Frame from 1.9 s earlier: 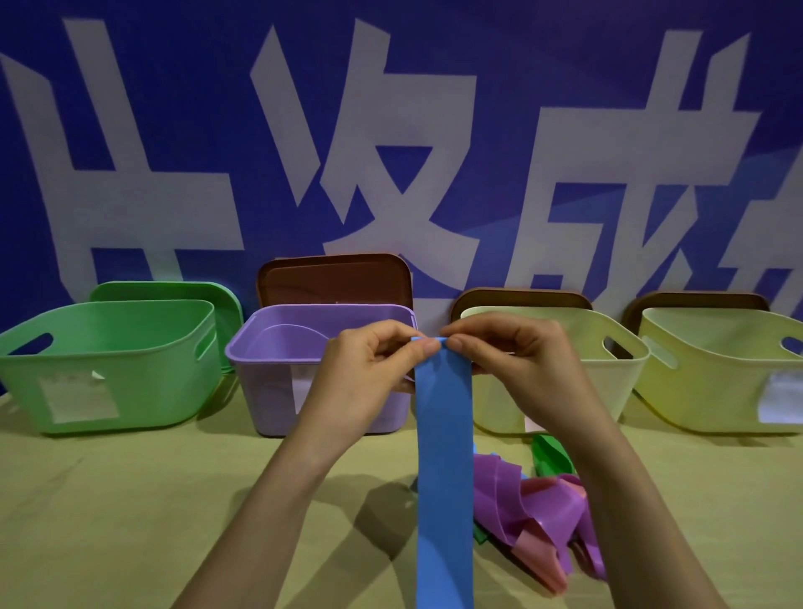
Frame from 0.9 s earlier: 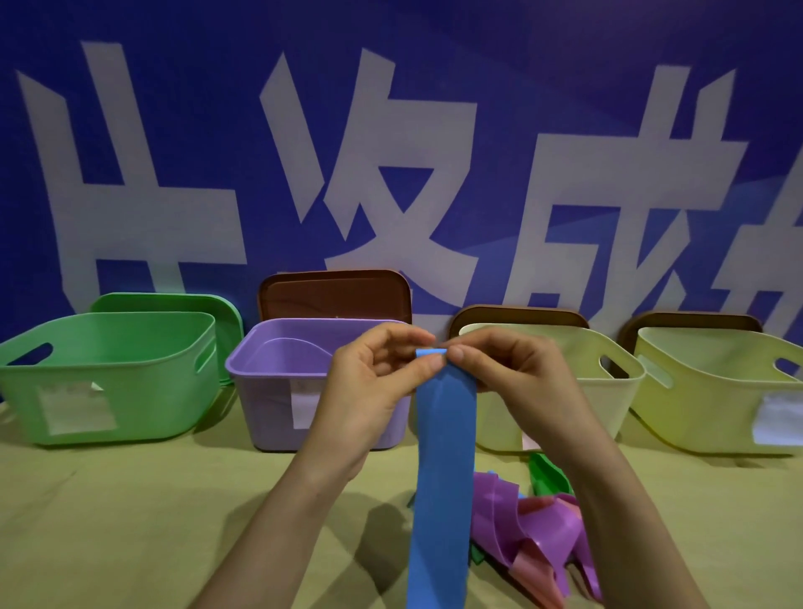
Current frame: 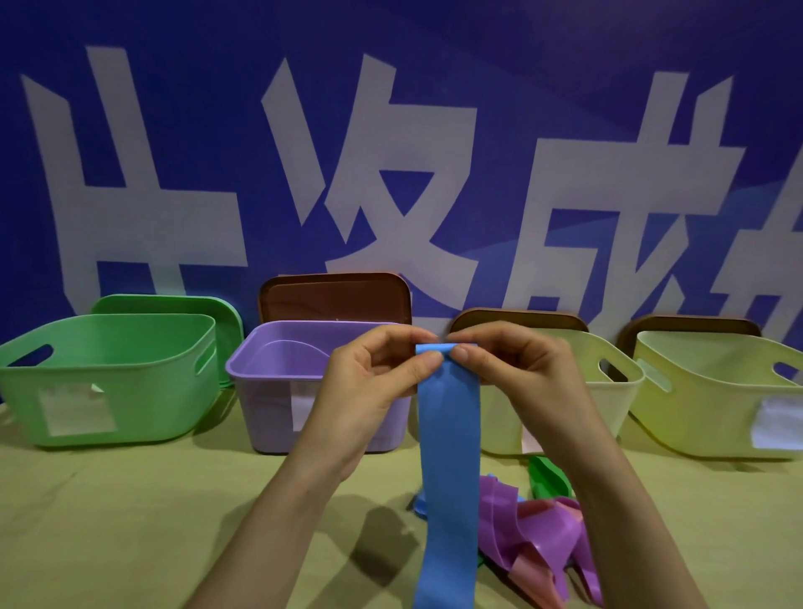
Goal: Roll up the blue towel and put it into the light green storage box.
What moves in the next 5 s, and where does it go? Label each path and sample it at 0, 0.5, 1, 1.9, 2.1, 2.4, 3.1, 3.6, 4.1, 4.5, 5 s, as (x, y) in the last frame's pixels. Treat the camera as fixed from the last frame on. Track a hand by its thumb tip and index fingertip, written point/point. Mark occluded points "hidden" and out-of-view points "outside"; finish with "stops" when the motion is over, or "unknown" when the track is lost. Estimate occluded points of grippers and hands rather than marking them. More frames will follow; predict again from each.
blue towel strip: (449, 467) (442, 458) (445, 446) (455, 434) (432, 428) (442, 433) (443, 429) (422, 428) (434, 426) (439, 424) (445, 436)
left hand: (436, 357)/(437, 336) (433, 352)/(440, 340) (443, 365)/(447, 345) (449, 370)/(447, 348) (441, 368)/(445, 348) (432, 349)/(439, 348) (439, 353)/(437, 329) (451, 376)/(439, 342) (457, 387)/(453, 344) (442, 356)/(455, 358) (445, 380)/(449, 360)
right hand: (459, 353)/(444, 341) (449, 366)/(445, 333) (460, 356)/(446, 333) (468, 345)/(448, 338) (462, 358)/(448, 337) (450, 371)/(445, 344) (463, 346)/(442, 336) (451, 350)/(429, 342) (451, 361)/(444, 326) (462, 371)/(451, 323) (450, 404)/(446, 357)

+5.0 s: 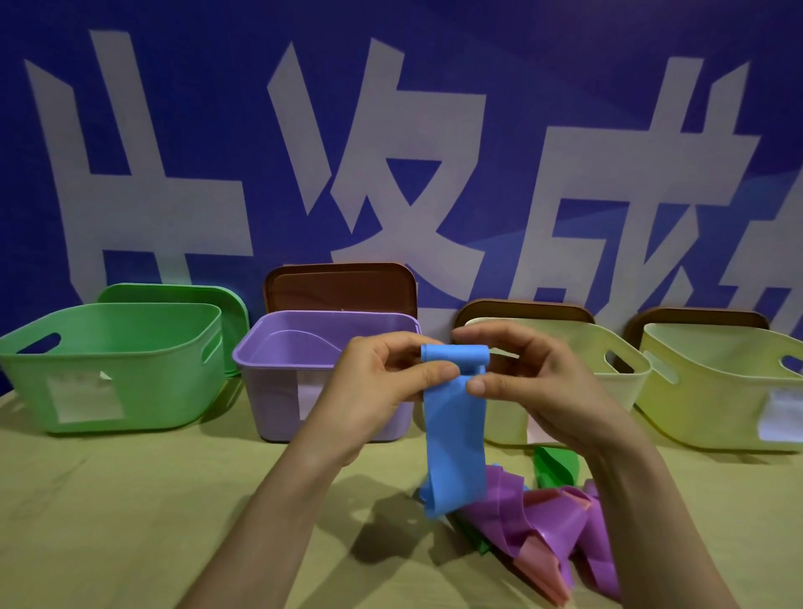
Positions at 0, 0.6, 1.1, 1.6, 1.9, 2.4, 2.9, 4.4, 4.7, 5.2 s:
blue towel strip: (454, 424) (469, 415) (462, 412) (462, 396) (463, 399) (457, 385) (452, 377) (456, 354) (446, 340) (454, 336)
left hand: (454, 368)/(458, 349) (463, 364)/(464, 346) (448, 362)/(452, 336) (457, 368)/(454, 343) (451, 347)/(452, 348) (457, 359)/(450, 344) (451, 382)/(443, 349) (434, 358)/(440, 343) (434, 357)/(429, 332) (449, 362)/(441, 337)
right hand: (459, 392)/(456, 346) (476, 367)/(464, 336) (469, 361)/(454, 335) (472, 358)/(463, 330) (465, 373)/(462, 342) (472, 343)/(450, 337) (460, 376)/(455, 348) (452, 372)/(452, 324) (447, 355)/(460, 322) (461, 353)/(464, 322)

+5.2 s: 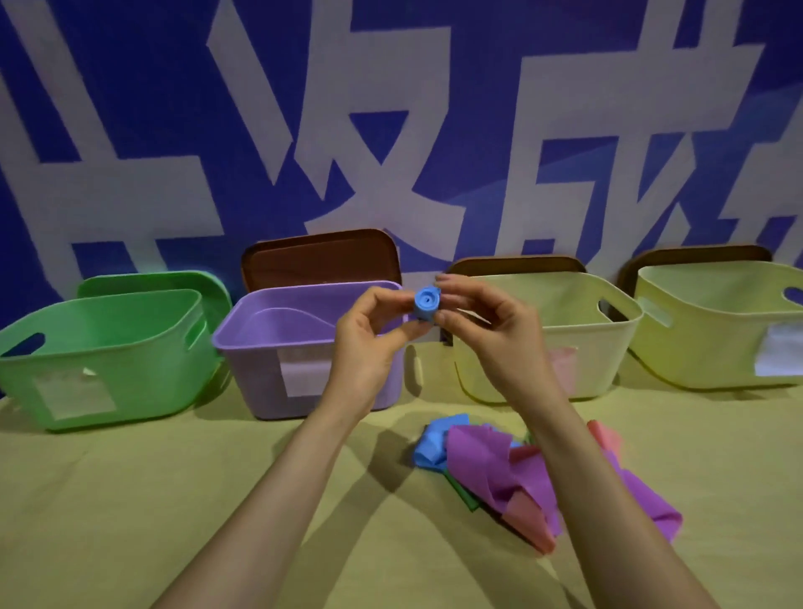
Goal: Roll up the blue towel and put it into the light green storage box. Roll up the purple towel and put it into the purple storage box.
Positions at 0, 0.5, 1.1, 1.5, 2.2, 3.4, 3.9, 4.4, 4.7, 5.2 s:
blue towel strip: (427, 301) (784, 174) (692, 316) (656, 348) (684, 316) hidden hidden hidden hidden hidden
purple towel strip: (481, 460) hidden hidden hidden hidden (476, 441) (463, 401) (422, 367) (414, 368) (388, 367)
pink towel strip: (527, 520) hidden hidden hidden hidden (504, 482) (456, 416) (406, 380) (440, 395) (403, 426)
purple towel strip: (542, 480) (542, 480) (542, 480) (542, 480) (542, 480) (542, 480) (571, 536) (490, 491) (487, 510) (469, 525)
left hand: (428, 327)/(416, 303) (764, 208)/(765, 179) (693, 273)/(659, 301) (673, 279)/(670, 303) (697, 235)/(668, 270) (504, 476)/(476, 440) (407, 348)/(411, 348) (405, 367)/(391, 327) (399, 334)/(396, 333) (385, 330)/(375, 343)
right hand: (437, 318)/(437, 285) (779, 191)/(794, 161) (694, 317)/(704, 311) (656, 327)/(649, 332) (674, 284)/(676, 295) (483, 413)/(491, 421) (461, 355)/(463, 342) (423, 333)/(410, 324) (436, 301)/(413, 315) (400, 320)/(399, 311)

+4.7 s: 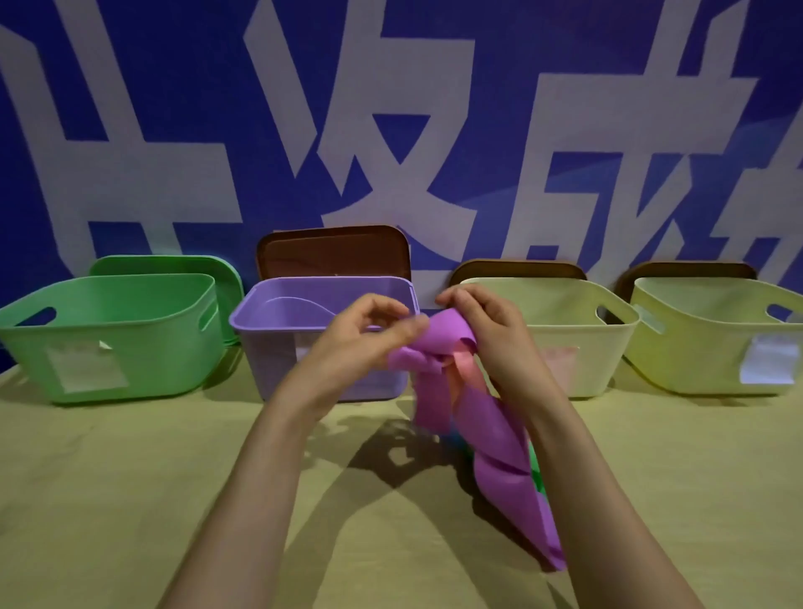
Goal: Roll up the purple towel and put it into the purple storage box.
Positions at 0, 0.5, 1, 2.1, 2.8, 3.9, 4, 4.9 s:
purple towel strip: (437, 349) (411, 349) (420, 338) (411, 387) (415, 361) (451, 333) (445, 346) (454, 363)
pink towel strip: (463, 373) (427, 403) (421, 406) (398, 426) (401, 410) (392, 451) (355, 452) (355, 452)
purple towel strip: (507, 475) (486, 492) (492, 484) (478, 528) (482, 513) (475, 538) stops
left hand: (420, 318)/(416, 319) (403, 317)/(394, 329) (396, 335)/(400, 314) (379, 338)/(396, 346) (380, 307)/(393, 311) (418, 330)/(422, 371) (399, 307)/(441, 373) (436, 320)/(441, 304)
right hand: (453, 292)/(432, 303) (420, 307)/(419, 299) (437, 302)/(435, 319) (400, 360)/(404, 358) (440, 325)/(425, 328) (507, 264)/(483, 253) (499, 268)/(476, 254) (449, 306)/(452, 286)

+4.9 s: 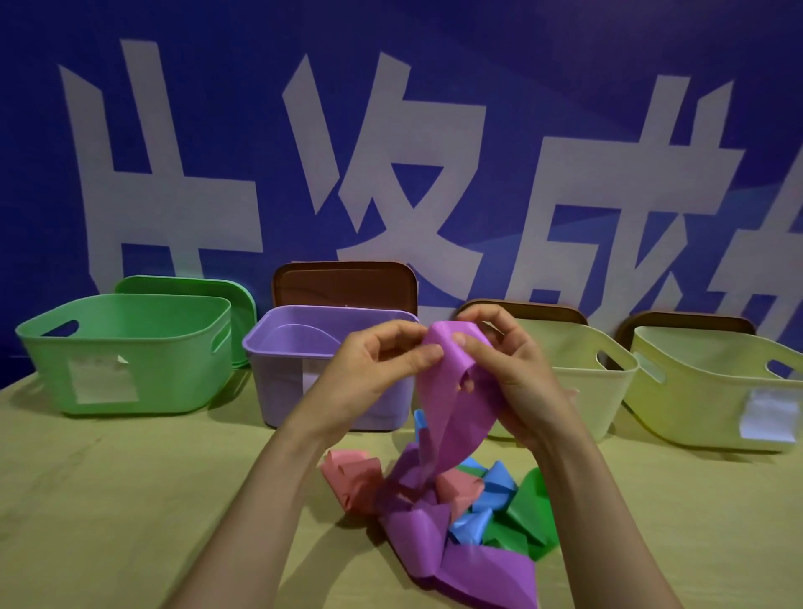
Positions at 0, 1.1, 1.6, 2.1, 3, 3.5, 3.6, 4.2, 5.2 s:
purple towel strip: (454, 396) (415, 358) (457, 387) (455, 367) (434, 495) (421, 504) (423, 496) (423, 468) (424, 459)
left hand: (440, 354)/(445, 339) (431, 259)/(420, 234) (476, 330)/(483, 316) (468, 350)/(457, 317) (428, 343)/(443, 344) (421, 374)/(428, 367) (421, 368)/(428, 365) (427, 351)/(436, 346) (426, 345)/(435, 336)
right hand: (452, 342)/(456, 323) (462, 234)/(445, 215) (470, 200)/(456, 195) (477, 236)/(474, 232) (444, 330)/(449, 319) (430, 373)/(429, 363) (431, 366)/(427, 358) (441, 345)/(427, 338) (442, 345)/(430, 337)

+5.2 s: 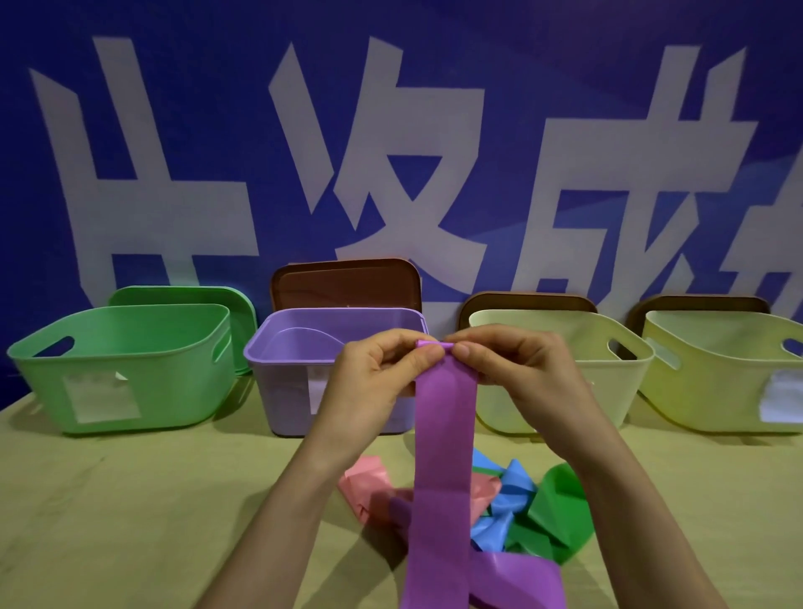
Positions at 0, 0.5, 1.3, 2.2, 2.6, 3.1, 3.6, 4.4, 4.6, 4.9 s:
purple towel strip: (443, 471) (444, 470) (446, 467) (443, 466) (437, 466) (438, 465) (441, 466) (441, 462) (450, 456) (458, 468)
left hand: (438, 350)/(447, 340) (442, 353)/(446, 338) (449, 364)/(453, 349) (446, 353)/(449, 337) (453, 365)/(453, 348) (463, 374)/(445, 355) (459, 360)/(451, 351) (448, 361)/(447, 340) (461, 371)/(453, 334) (459, 376)/(451, 354)
right hand: (455, 349)/(442, 341) (453, 357)/(446, 336) (457, 348)/(452, 341) (453, 345)/(443, 345) (457, 346)/(449, 332) (462, 348)/(450, 333) (466, 366)/(460, 340) (461, 357)/(452, 340) (464, 353)/(463, 328) (463, 367)/(457, 343)

